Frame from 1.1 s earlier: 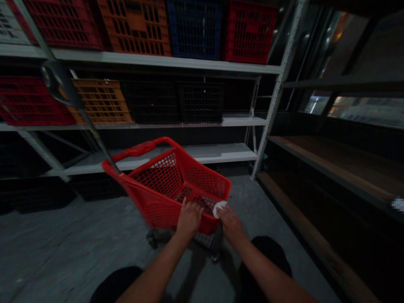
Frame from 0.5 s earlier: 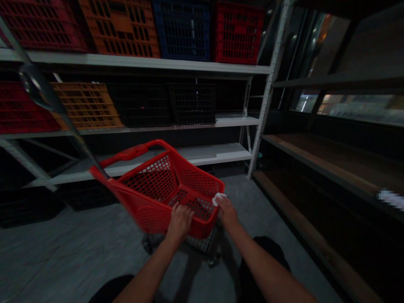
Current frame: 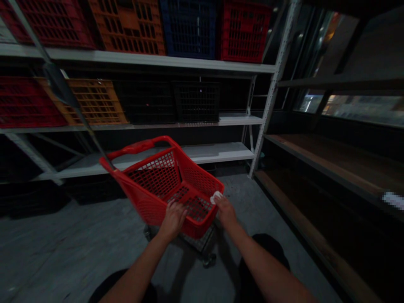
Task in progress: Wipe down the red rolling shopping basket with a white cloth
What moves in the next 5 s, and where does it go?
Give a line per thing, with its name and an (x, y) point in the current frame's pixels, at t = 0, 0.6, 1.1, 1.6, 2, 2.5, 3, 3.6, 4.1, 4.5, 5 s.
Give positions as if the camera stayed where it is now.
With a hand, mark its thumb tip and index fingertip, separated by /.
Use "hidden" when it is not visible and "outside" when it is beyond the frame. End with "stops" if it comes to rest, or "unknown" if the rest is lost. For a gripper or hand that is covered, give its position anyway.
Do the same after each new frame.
red rolling shopping basket: (170, 192) (170, 192) (168, 192) (168, 195) (169, 195) (171, 195) (168, 198) (165, 198) (169, 197) (174, 196) (181, 194)
white cloth: (215, 198) (202, 212) (218, 193) (212, 191) (210, 213) (202, 199) (196, 192) (189, 202) (189, 212) (182, 204) (198, 194)
left hand: (187, 211)/(188, 212) (180, 214)/(181, 217) (188, 213)/(187, 211) (199, 224)/(197, 228) (189, 230)/(186, 234) (181, 231)/(177, 236) (167, 242)/(163, 247) (189, 232)/(181, 233) (183, 236)/(178, 236) (176, 236)/(172, 238) (176, 237)/(171, 239)
right hand: (218, 205)/(211, 199) (208, 221)/(199, 214) (222, 190)/(219, 189) (214, 192)/(211, 193) (212, 210)/(210, 206) (202, 198)/(199, 197) (196, 191)/(193, 191) (189, 204)/(184, 200) (190, 213)/(184, 208) (186, 206)/(180, 204) (199, 197)/(194, 196)

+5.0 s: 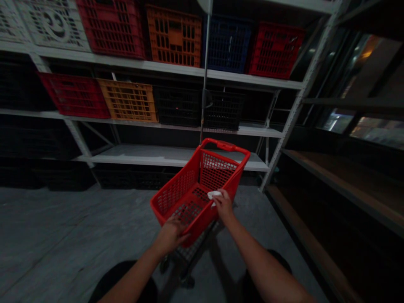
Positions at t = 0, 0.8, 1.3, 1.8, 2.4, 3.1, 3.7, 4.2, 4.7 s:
red rolling shopping basket: (198, 194) (197, 196) (195, 195) (192, 195) (192, 198) stops
white cloth: (214, 196) (214, 194) (207, 194) (213, 190) (248, 173) (245, 193) (257, 185) (257, 179) (242, 185)
left hand: (190, 234)/(185, 235) (182, 237)/(175, 234) (180, 224)/(176, 227) (189, 213)/(183, 205) (191, 202)/(184, 206) (188, 204)/(183, 206) (188, 205)/(183, 207) (185, 204)/(181, 207) (230, 198)/(217, 194)
right hand: (215, 200)/(210, 198) (217, 199)/(210, 194) (212, 199)/(205, 197) (214, 197)/(208, 191) (247, 178)/(242, 175) (247, 196)/(245, 195) (252, 193)/(248, 191) (257, 183)/(253, 181) (248, 185)/(244, 188)

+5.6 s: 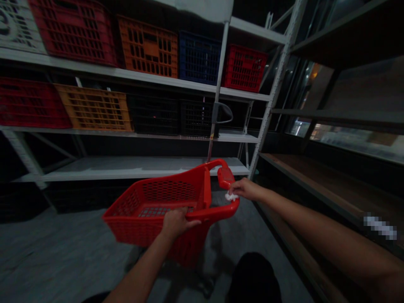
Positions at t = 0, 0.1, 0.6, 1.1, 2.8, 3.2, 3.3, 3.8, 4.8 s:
red rolling shopping basket: (172, 212) (171, 212) (173, 211) (174, 212) (156, 208) (156, 206) (156, 205) (161, 203) (166, 204)
white cloth: (231, 196) (230, 202) (233, 189) (231, 193) (185, 196) (180, 200) (185, 190) (203, 177) (209, 194)
left hand: (199, 221)/(187, 213) (199, 221)/(186, 213) (192, 220)/(182, 212) (183, 216)/(177, 213) (193, 221)/(182, 217) (184, 222)/(175, 215) (182, 222)/(172, 216) (172, 217)/(164, 212) (170, 218)/(163, 211)
right hand: (233, 193)/(229, 197) (234, 199)/(230, 202) (238, 195)/(236, 193) (233, 196)/(230, 195) (188, 189)/(183, 195) (186, 190)/(179, 197) (193, 182)/(186, 188) (208, 181)/(201, 177) (214, 198)/(212, 202)

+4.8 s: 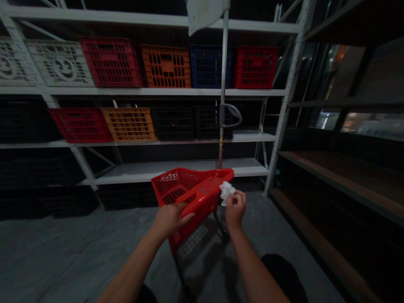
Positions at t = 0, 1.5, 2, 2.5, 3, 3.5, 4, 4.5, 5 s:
red rolling shopping basket: (188, 202) (183, 205) (179, 203) (178, 204) (179, 207) (183, 206) (186, 205) (186, 205) (191, 203)
white cloth: (227, 193) (217, 179) (213, 179) (209, 179) (218, 183) (211, 190) (215, 197) (227, 197) (229, 189)
left hand: (193, 214)/(187, 208) (184, 218)/(177, 210) (188, 206)/(177, 209) (186, 206)/(174, 210) (172, 211)/(161, 212) (171, 211)/(162, 211) (173, 212)/(164, 210) (169, 214)/(161, 210) (166, 210)/(165, 205)
right hand: (232, 196)/(230, 201) (217, 180)/(215, 181) unknown

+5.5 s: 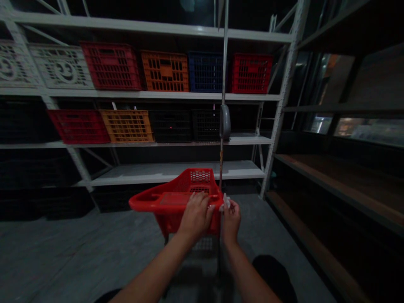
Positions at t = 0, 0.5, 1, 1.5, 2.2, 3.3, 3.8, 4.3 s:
red rolling shopping basket: (188, 204) (185, 206) (185, 210) (196, 211) (199, 211) (195, 215) stops
white cloth: (225, 203) (216, 183) (201, 198) (196, 208) (200, 202) (163, 198) (165, 194) (167, 190)
left hand: (212, 207)/(211, 201) (216, 220)/(205, 213) (198, 226)/(189, 222) (180, 218)/(176, 218) (174, 216)/(169, 217) (152, 226)/(150, 229) (152, 227)/(150, 229) (158, 223)/(148, 230)
right hand: (227, 204)/(227, 201) (218, 186)/(221, 187) (201, 197)/(209, 194) (197, 207)/(204, 202) (206, 202)/(200, 195) (167, 196)/(164, 196) (169, 191)/(167, 192) (169, 194)/(166, 196)

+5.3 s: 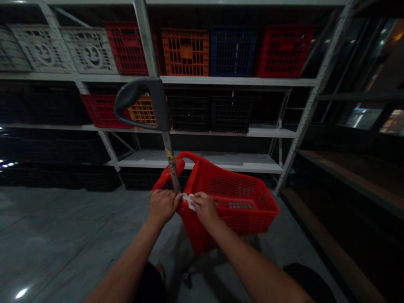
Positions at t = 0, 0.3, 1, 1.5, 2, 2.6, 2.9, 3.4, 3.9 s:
white cloth: (189, 200) (213, 202) (189, 192) (262, 207) (237, 204) (228, 201) (261, 207) (206, 230) (210, 247)
left hand: (180, 196)/(176, 198) (180, 190)/(173, 193) (179, 184)/(172, 188) (178, 183)/(171, 188) (178, 183)/(170, 189) (177, 187)/(172, 189) (176, 186)/(171, 180) (214, 227)/(215, 220) (217, 253)/(220, 249)
right hand: (193, 202)/(189, 201) (217, 206)/(211, 203) (192, 195)/(188, 193) (264, 209)/(259, 206) (241, 207)/(236, 203) (230, 205)/(226, 204) (263, 209)/(259, 207) (213, 229)/(211, 225) (225, 181)/(227, 184)

